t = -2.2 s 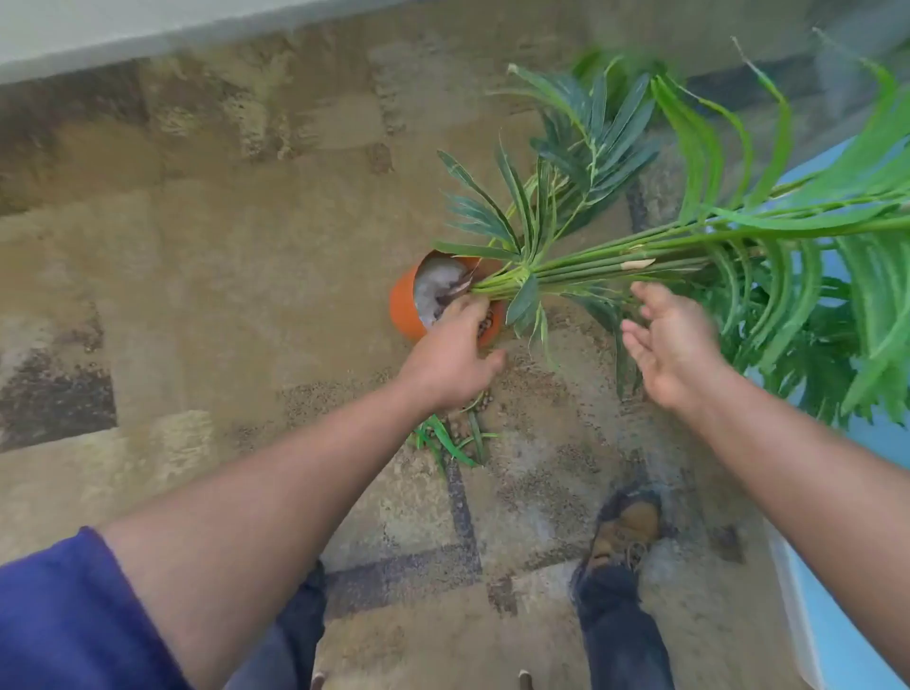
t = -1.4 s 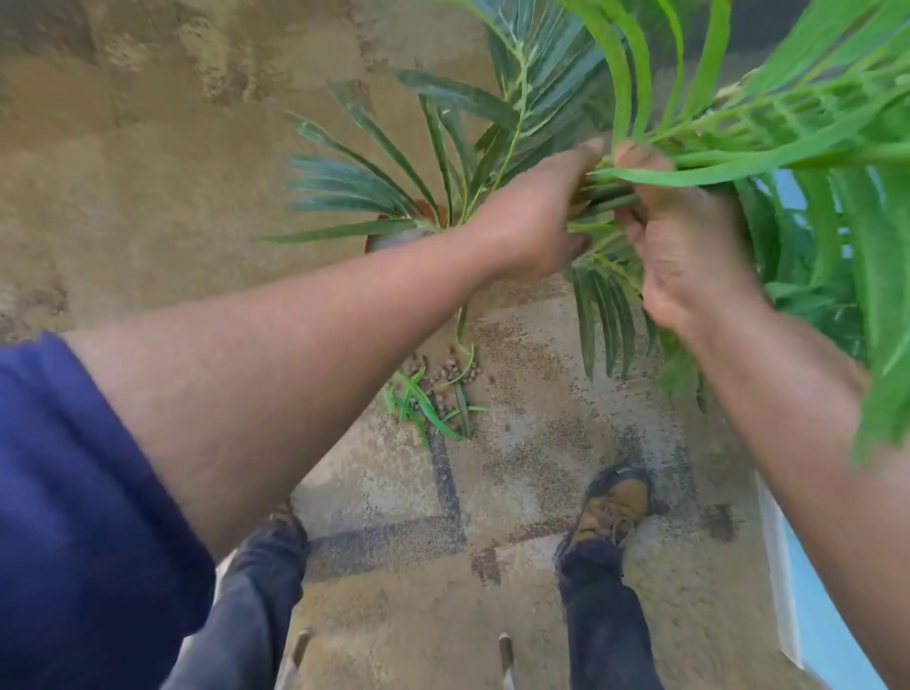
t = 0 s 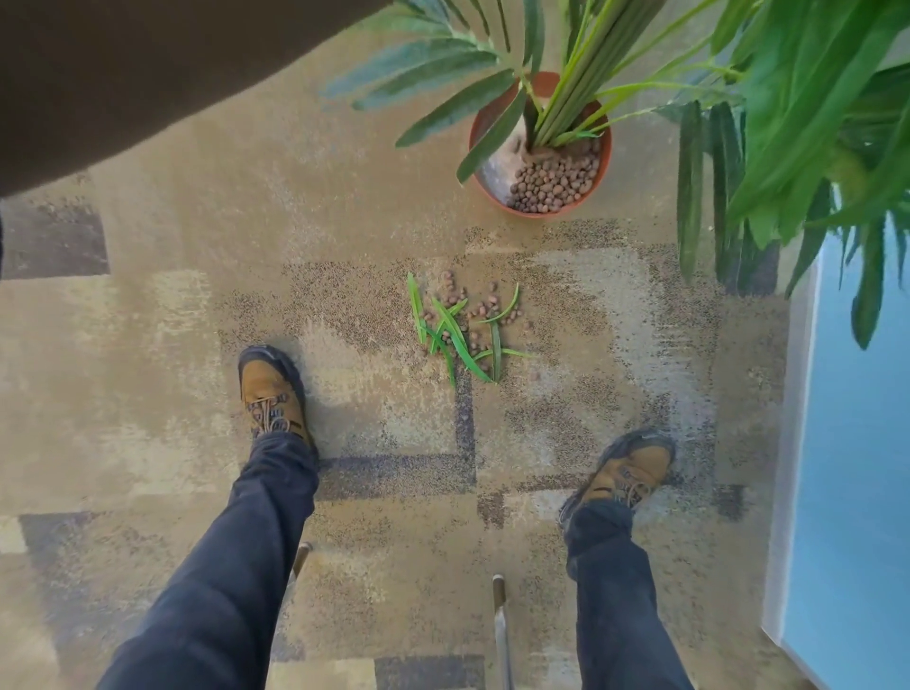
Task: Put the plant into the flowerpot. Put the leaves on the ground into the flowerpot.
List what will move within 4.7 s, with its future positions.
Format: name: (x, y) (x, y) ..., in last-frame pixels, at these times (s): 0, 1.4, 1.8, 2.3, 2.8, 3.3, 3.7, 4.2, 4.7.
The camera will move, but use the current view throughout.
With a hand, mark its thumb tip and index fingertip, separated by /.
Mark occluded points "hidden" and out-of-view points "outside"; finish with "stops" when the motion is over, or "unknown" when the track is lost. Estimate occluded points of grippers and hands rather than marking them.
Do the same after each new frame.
long broad green leaf: (455, 334) (455, 334) (455, 334) (455, 334) (455, 334) (455, 334) (456, 335) (480, 298) (496, 199)
thin curved green leaf: (508, 307) (508, 307) (508, 307) (508, 307) (508, 307) (508, 307) (506, 309) (520, 287) (566, 205)

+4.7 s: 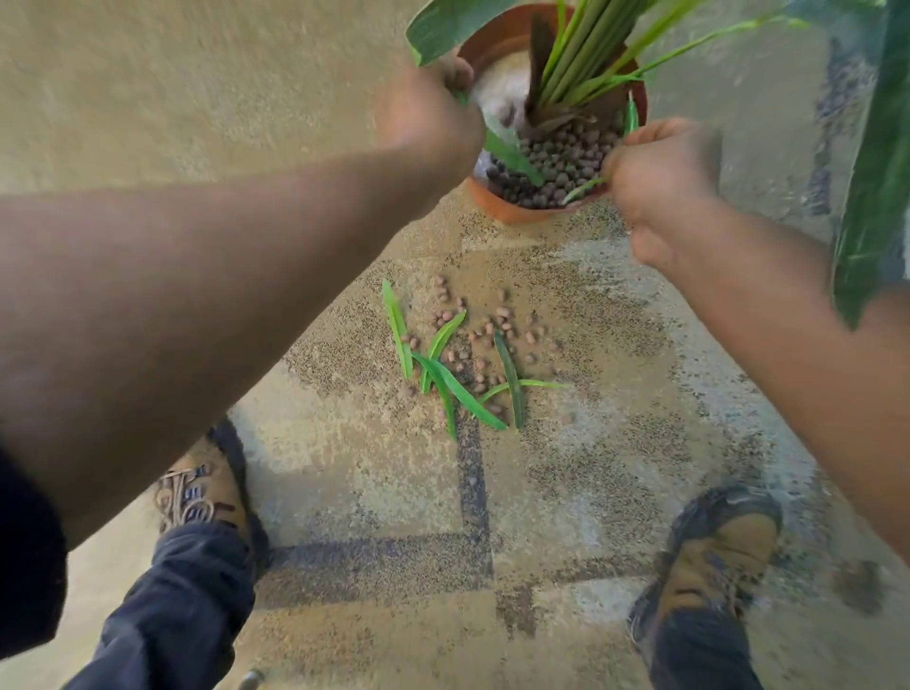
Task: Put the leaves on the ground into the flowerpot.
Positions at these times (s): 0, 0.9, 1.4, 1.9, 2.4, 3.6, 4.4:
long broad green leaf: (505, 152) (496, 130) stops
thin curved green leaf: (614, 154) (550, 157) stops
light green leaf: (397, 327) (397, 327) (388, 321) (389, 327) (382, 350) (488, 106) (493, 118)
dark green leaf: (510, 377) (510, 377) (521, 382) (525, 332) (539, 272) (560, 159) (547, 167)
bright green leaf: (464, 396) (464, 396) (464, 396) (464, 396) (464, 396) (464, 396) (478, 381)
left hand: (464, 115)/(475, 79) (414, 348)/(415, 327) (408, 377)/(401, 353) (411, 336)/(394, 302) (388, 284)/(397, 272) (513, 226)/(513, 170) (447, 422)/(448, 382)
right hand: (609, 166)/(619, 134) (516, 366)/(507, 338) (503, 399)/(509, 378) (526, 354)/(513, 340) (542, 309)/(533, 292) (599, 172)/(589, 121) (503, 438)/(478, 385)

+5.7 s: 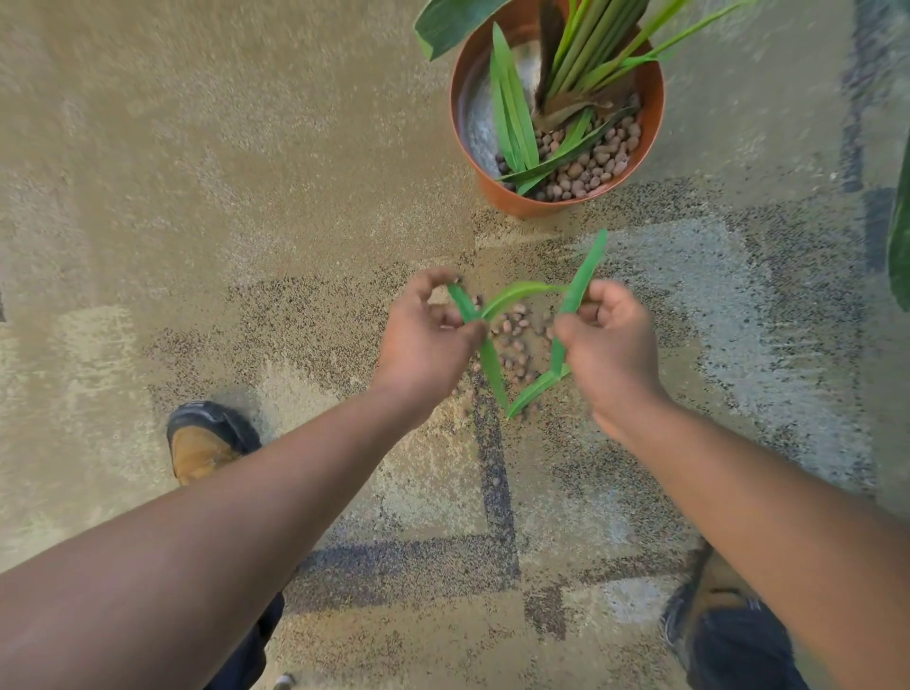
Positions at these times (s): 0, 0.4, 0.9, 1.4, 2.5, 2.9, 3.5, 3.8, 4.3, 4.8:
crossed pair of green leaves: (488, 324) (516, 138) (519, 128) (516, 115) (521, 126) stops
bright green leaf: (576, 296) (618, 130) (606, 136) (585, 147) stops
slender pale green leaf: (536, 390) (536, 390) (536, 390) (536, 390) (542, 382) (541, 385) (568, 387) (569, 386) (540, 203) (543, 138)
left hand: (479, 329)/(458, 281) (506, 165)/(494, 147) (499, 153)/(494, 143) (493, 147)/(483, 75) (441, 414)/(464, 369) (453, 410)/(463, 366) (451, 408)/(463, 364) (451, 406)/(457, 359) (449, 365)/(458, 334) (450, 365)/(458, 332)
right hand: (555, 324)/(560, 302) (604, 161)/(606, 133) (617, 141)/(614, 121) (622, 145)/(631, 111) (555, 392)/(547, 365) (551, 389)/(550, 379) (571, 386)/(573, 394) (560, 389)/(573, 394) (563, 226)/(555, 226) (568, 182)/(567, 152)

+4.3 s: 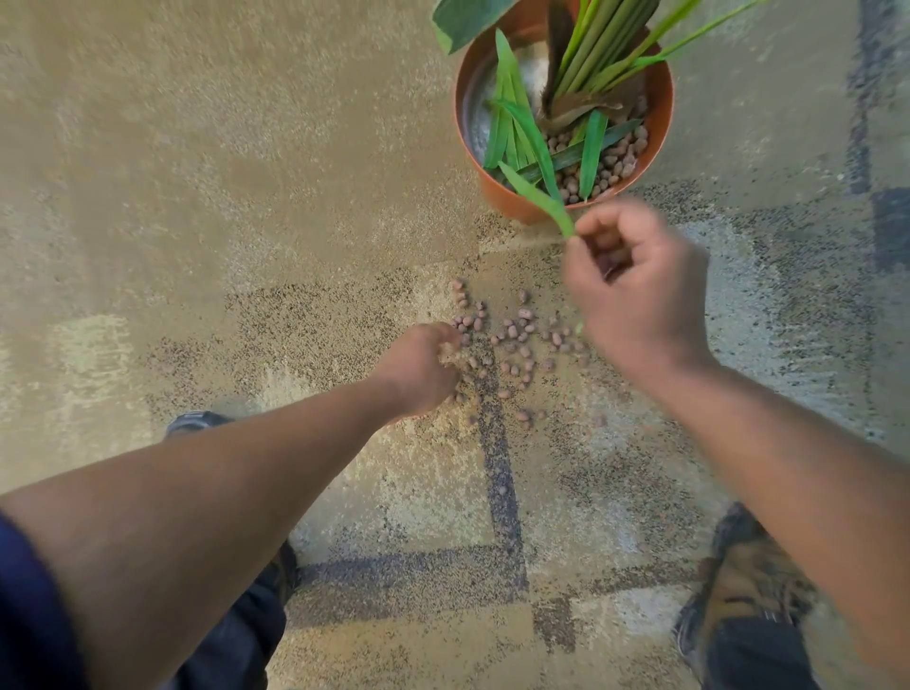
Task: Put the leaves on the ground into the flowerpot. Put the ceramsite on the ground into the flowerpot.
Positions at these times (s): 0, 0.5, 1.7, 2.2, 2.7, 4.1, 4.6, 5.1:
slender pale green leaf: (547, 206) (547, 144) stops
pinch of brown ceramsite pellets: hidden hidden (445, 388) (458, 393) (523, 175) hidden hidden hidden
pinch of brown ceramsite pellets: hidden hidden (553, 365) (547, 365) (603, 173) hidden hidden hidden
pinch of brown ceramsite pellets: hidden hidden (430, 350) (430, 350) (430, 350) (439, 349) (461, 305) (497, 160)
pinch of brown ceramsite pellets: hidden hidden hidden (557, 331) (557, 331) (545, 334) (554, 328) (571, 157)
left hand: (454, 372)/(463, 340) (456, 373)/(463, 339) (453, 399)/(449, 400) (445, 397)/(452, 409) (523, 191)/(531, 183) (427, 350)/(442, 349) (470, 303)/(475, 299) (496, 170)/(497, 129)
right hand: (574, 230)/(567, 230) (578, 185)/(576, 154) (561, 370)/(567, 350) (557, 379)/(555, 382) (583, 187)/(602, 158) (557, 345)/(549, 330) (545, 335)/(546, 333) (555, 166)/(579, 147)

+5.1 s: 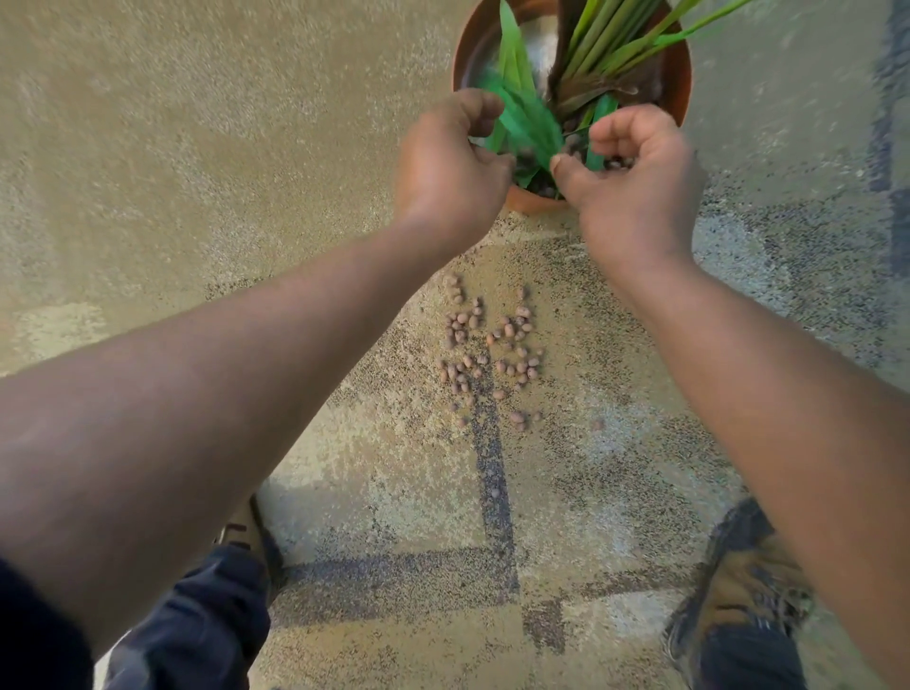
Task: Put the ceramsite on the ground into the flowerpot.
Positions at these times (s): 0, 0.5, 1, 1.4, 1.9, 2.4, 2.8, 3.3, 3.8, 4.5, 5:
pinch of brown ceramsite pellets: (455, 287) (455, 287) (465, 314) (451, 331) (437, 321) (514, 145) (509, 147) hidden hidden hidden hidden
pinch of brown ceramsite pellets: (520, 319) (520, 319) (512, 331) (514, 338) (539, 338) (579, 160) (588, 158) hidden hidden hidden hidden
pinch of brown ceramsite pellets: hidden hidden hidden hidden hidden hidden hidden (461, 341) (456, 347) (469, 242) (509, 150)
pinch of brown ceramsite pellets: hidden hidden hidden hidden hidden hidden hidden (522, 371) (524, 370) (540, 355) (573, 154)
left hand: (496, 159)/(498, 113) (450, 325)/(457, 275) (432, 337)/(468, 294) (427, 338)/(457, 317) (424, 329)/(444, 329) (520, 150)/(530, 137) (500, 153)/(525, 133) (446, 322)/(460, 311) (435, 352)/(454, 349) (479, 241)/(498, 231) (506, 153)/(519, 126)
right hand: (561, 156)/(589, 136) (536, 331)/(531, 312) (526, 349)/(510, 313) (522, 343)/(519, 344) (535, 342)/(525, 334) (571, 168)/(585, 151) (585, 182)/(587, 141) (525, 351)/(518, 327) (531, 385)/(529, 359) (528, 359)/(526, 357) (564, 162)/(564, 146)

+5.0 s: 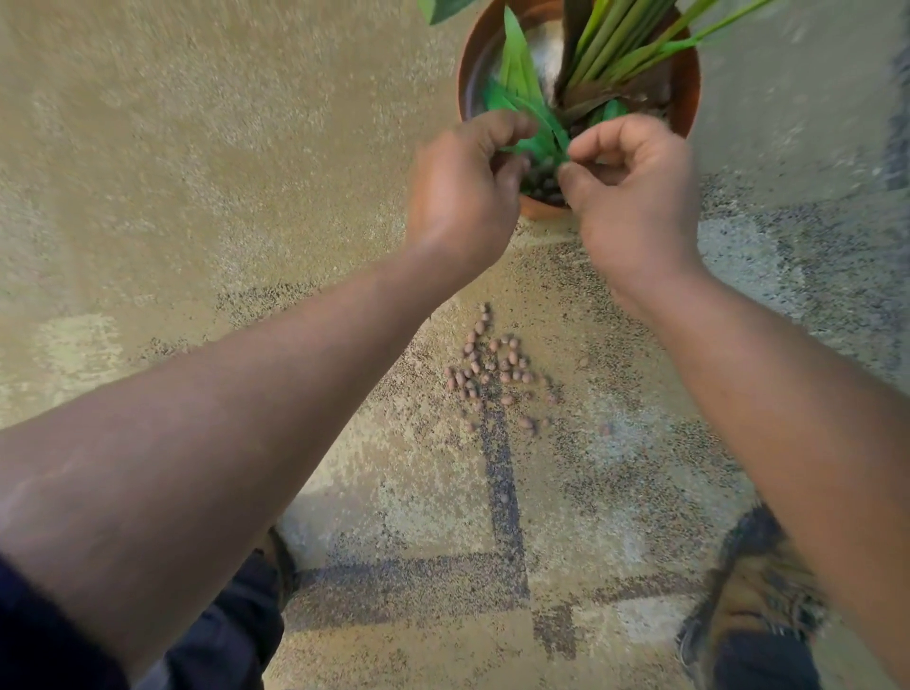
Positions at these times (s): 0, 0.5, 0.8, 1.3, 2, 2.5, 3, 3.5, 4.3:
pinch of brown ceramsite pellets: (481, 327) (481, 327) (490, 341) (491, 352) (484, 357) (531, 185) (533, 145) hidden hidden
pinch of brown ceramsite pellets: hidden (543, 383) (543, 383) (541, 397) (536, 373) (574, 192) (590, 151) hidden hidden
pinch of brown ceramsite pellets: hidden hidden hidden hidden hidden (519, 362) (519, 362) (519, 362) (506, 381)
left hand: (512, 162)/(525, 135) (467, 329)/(486, 280) (457, 363)/(498, 307) (466, 362)/(499, 334) (476, 358)/(489, 345) (536, 191)/(545, 175) (523, 148)/(535, 127) (477, 215)/(481, 179) (469, 399)/(477, 379)
right hand: (571, 170)/(571, 154) (580, 353)/(586, 320) (540, 404)/(552, 355) (542, 407)/(539, 392) (521, 378)/(527, 378) (566, 199)/(580, 186) (579, 161)/(586, 135) (552, 232)/(550, 200) (516, 391)/(506, 362)

